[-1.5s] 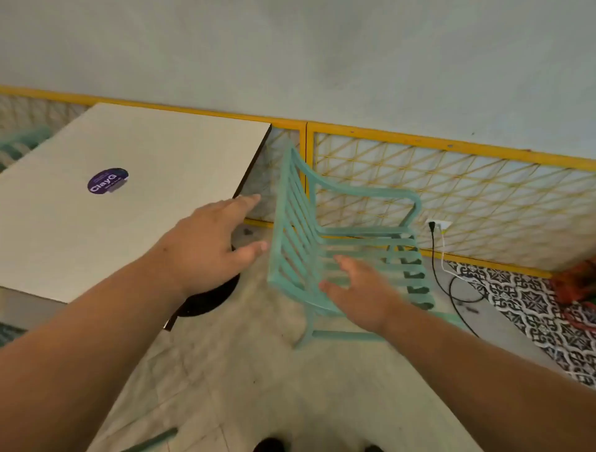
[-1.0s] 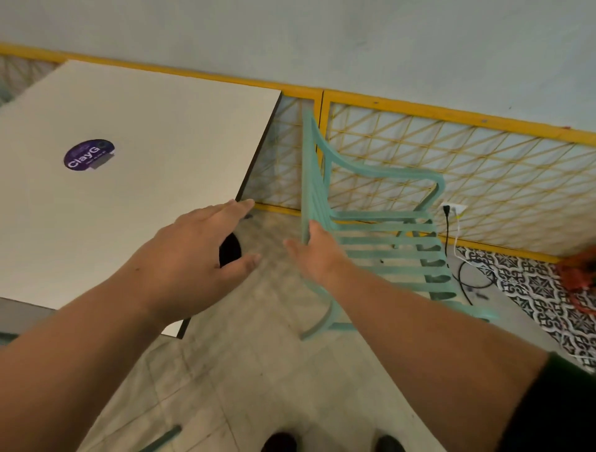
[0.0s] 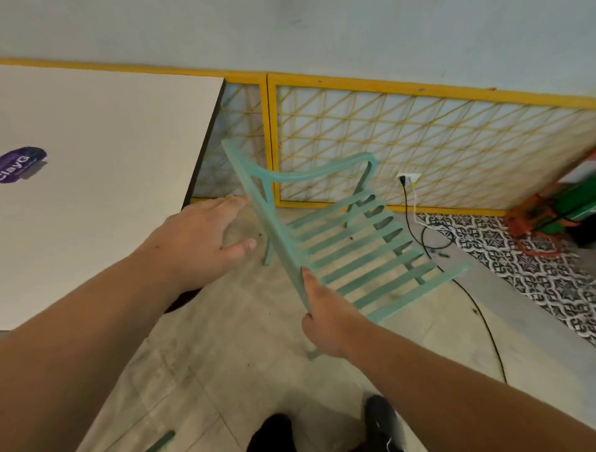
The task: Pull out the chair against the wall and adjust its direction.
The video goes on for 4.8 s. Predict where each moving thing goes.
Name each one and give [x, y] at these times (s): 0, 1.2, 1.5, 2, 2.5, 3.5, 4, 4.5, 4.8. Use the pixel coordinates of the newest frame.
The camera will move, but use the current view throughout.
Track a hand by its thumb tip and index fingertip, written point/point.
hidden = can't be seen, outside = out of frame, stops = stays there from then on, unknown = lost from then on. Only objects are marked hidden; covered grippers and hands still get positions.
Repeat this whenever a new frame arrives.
mint green slatted armchair: [331, 244] [368, 257] [374, 257] [382, 259] [394, 270] [380, 270] [388, 273] [396, 278] [399, 281]
left hand: [254, 237]/[245, 186] [309, 248]/[303, 240] [313, 251]/[307, 245] [338, 276]/[327, 272] [366, 296]/[351, 294] [337, 300]/[276, 302] [345, 304]/[286, 306] [379, 322]/[315, 332] [401, 332]/[335, 347]
right hand: [308, 312]/[302, 263] [370, 313]/[385, 327] [377, 317]/[396, 333] [426, 329]/[447, 336] [465, 330]/[485, 331] [386, 300]/[415, 321] [394, 303]/[424, 320] [419, 305]/[448, 313] [436, 303]/[459, 308]

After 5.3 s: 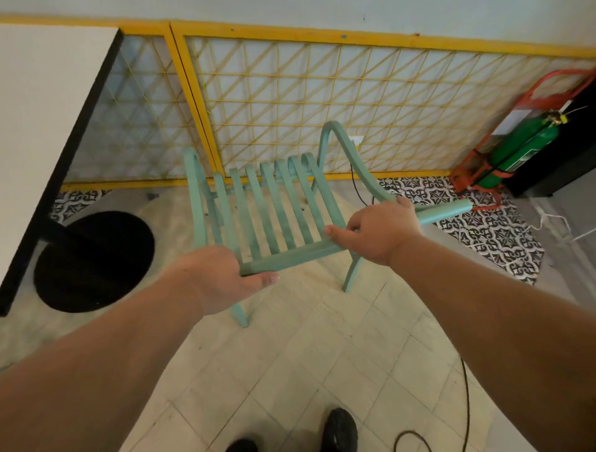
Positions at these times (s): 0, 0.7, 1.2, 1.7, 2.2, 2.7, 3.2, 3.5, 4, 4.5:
mint green slatted armchair: [284, 219] [282, 219] [299, 231] [318, 231] [326, 236] [319, 244] [323, 233] [319, 227] [322, 217] [317, 216]
left hand: [279, 276]/[227, 294] [261, 277]/[248, 285] [325, 285]/[316, 294] [366, 261]/[349, 256] [286, 244]/[265, 214] [268, 265]/[255, 260] [283, 267]/[268, 264] [287, 263]/[270, 256] [292, 260]/[279, 256] [293, 265]/[289, 259]
right hand: [325, 226]/[359, 245] [294, 241]/[318, 262] [351, 242]/[373, 255] [362, 232]/[367, 208] [393, 214]/[424, 201] [397, 212]/[435, 184] [394, 187]/[420, 154] [393, 182]/[414, 148] [395, 169]/[411, 137] [385, 178]/[414, 144]

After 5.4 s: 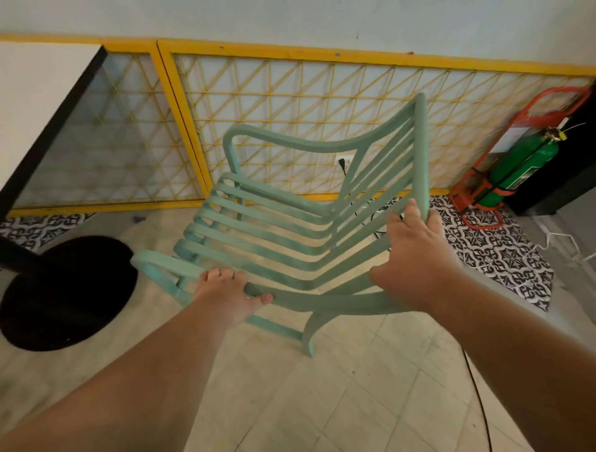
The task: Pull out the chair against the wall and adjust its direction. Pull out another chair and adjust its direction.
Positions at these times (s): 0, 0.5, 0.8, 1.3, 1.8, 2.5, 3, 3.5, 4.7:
mint green slatted armchair: [293, 244] [293, 239] [286, 236] [288, 236] [288, 234] [290, 227] [281, 213] stops
left hand: [272, 295]/[241, 278] [296, 287]/[260, 277] [306, 284]/[268, 278] [242, 292]/[216, 300] [246, 285]/[220, 286] [240, 277]/[216, 257] [98, 217]/[56, 149] outside unknown
right hand: [373, 267]/[391, 207] [399, 235]/[395, 185] [405, 220]/[391, 173] [359, 290]/[376, 258] [349, 269]/[364, 262] [346, 256]/[354, 245] [321, 205]/[356, 136] [202, 408]/[268, 241] unknown

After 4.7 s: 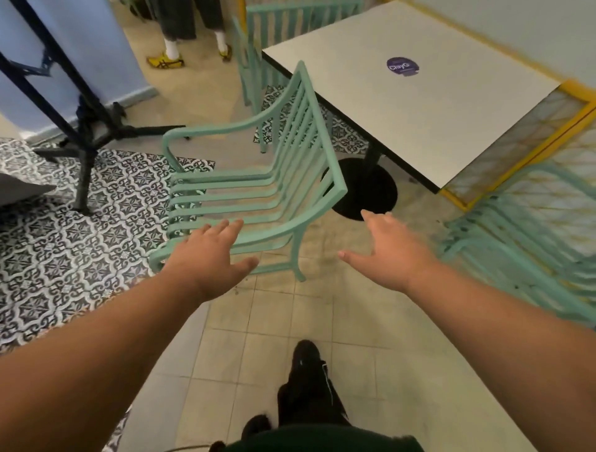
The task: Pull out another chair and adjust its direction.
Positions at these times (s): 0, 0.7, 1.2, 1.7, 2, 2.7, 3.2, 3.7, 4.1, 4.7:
mint green slatted armchair: [261, 191] [254, 191] [251, 197] [255, 199] [252, 199] [249, 202] [249, 200] [251, 194] [250, 196] [255, 206]
left hand: [258, 256]/[239, 212] [247, 225]/[235, 214] [247, 238]/[228, 245] [245, 243]/[226, 246] [236, 243]/[217, 244] [205, 235]/[193, 232] [219, 221]/[211, 225] [268, 215]/[263, 231] [262, 220]/[260, 234] [247, 232]/[243, 244]
right hand: [337, 249]/[365, 206] [300, 206]/[313, 183] [309, 211]/[322, 204] [318, 208]/[324, 201] [310, 212]/[316, 205] [277, 215]/[284, 217] [275, 219]/[282, 219] [288, 188]/[288, 185] [292, 190]/[286, 177] [277, 213]/[276, 210]

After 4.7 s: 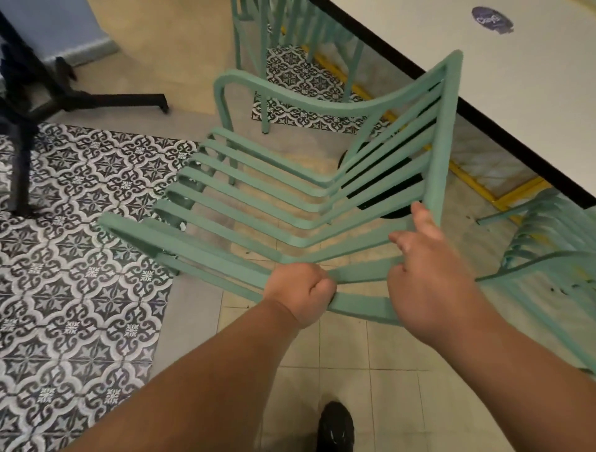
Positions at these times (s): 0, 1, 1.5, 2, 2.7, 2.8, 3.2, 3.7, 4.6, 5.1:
mint green slatted armchair: [289, 214] [304, 197] [310, 193] [315, 198] [306, 200] [300, 198] [285, 184] [287, 174] [295, 181] [315, 195]
left hand: [327, 281]/[314, 297] [366, 251]/[367, 240] [361, 260]/[366, 236] [350, 274]/[368, 256] [286, 279]/[302, 260] [265, 280]/[283, 262] [230, 268]/[243, 251] [328, 224]/[306, 225] [285, 228]/[270, 233] [273, 240]/[260, 238]
right hand: [405, 261]/[390, 249] [366, 202]/[383, 223] [373, 196]/[381, 218] [378, 205]/[386, 227] [315, 216]/[348, 248] [296, 215]/[337, 247] [267, 210]/[308, 238] [370, 198]/[383, 163] [356, 219]/[403, 223] [359, 242]/[405, 254]

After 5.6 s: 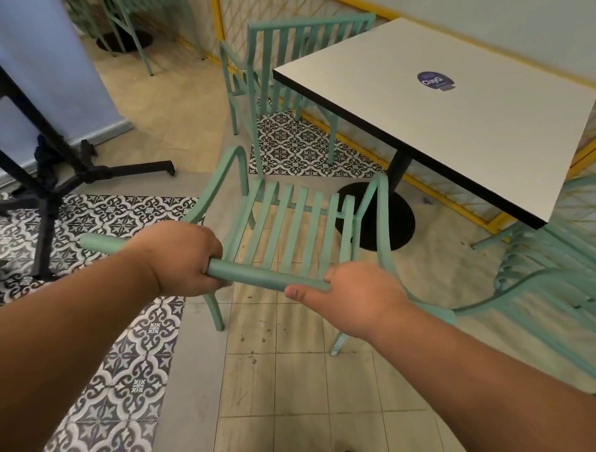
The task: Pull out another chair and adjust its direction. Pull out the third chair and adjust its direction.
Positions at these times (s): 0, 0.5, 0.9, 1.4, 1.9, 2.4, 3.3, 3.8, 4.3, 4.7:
mint green slatted armchair: [289, 247] [288, 249] [287, 246] [275, 244] [259, 252] [254, 253] [266, 260] [251, 244] stops
left hand: [235, 278]/[210, 269] [263, 253]/[238, 228] [254, 255]/[241, 287] [211, 242]/[198, 269] [171, 230]/[163, 252] [157, 225]/[144, 245] [179, 234]/[153, 202] [49, 195]/outside outside outside
right hand: [283, 290]/[329, 304] [370, 294]/[364, 275] [368, 297]/[391, 312] [307, 309]/[336, 332] [236, 314]/[262, 348] [200, 312]/[228, 343] [304, 323]/[296, 325] [212, 248]/[257, 203] outside outside

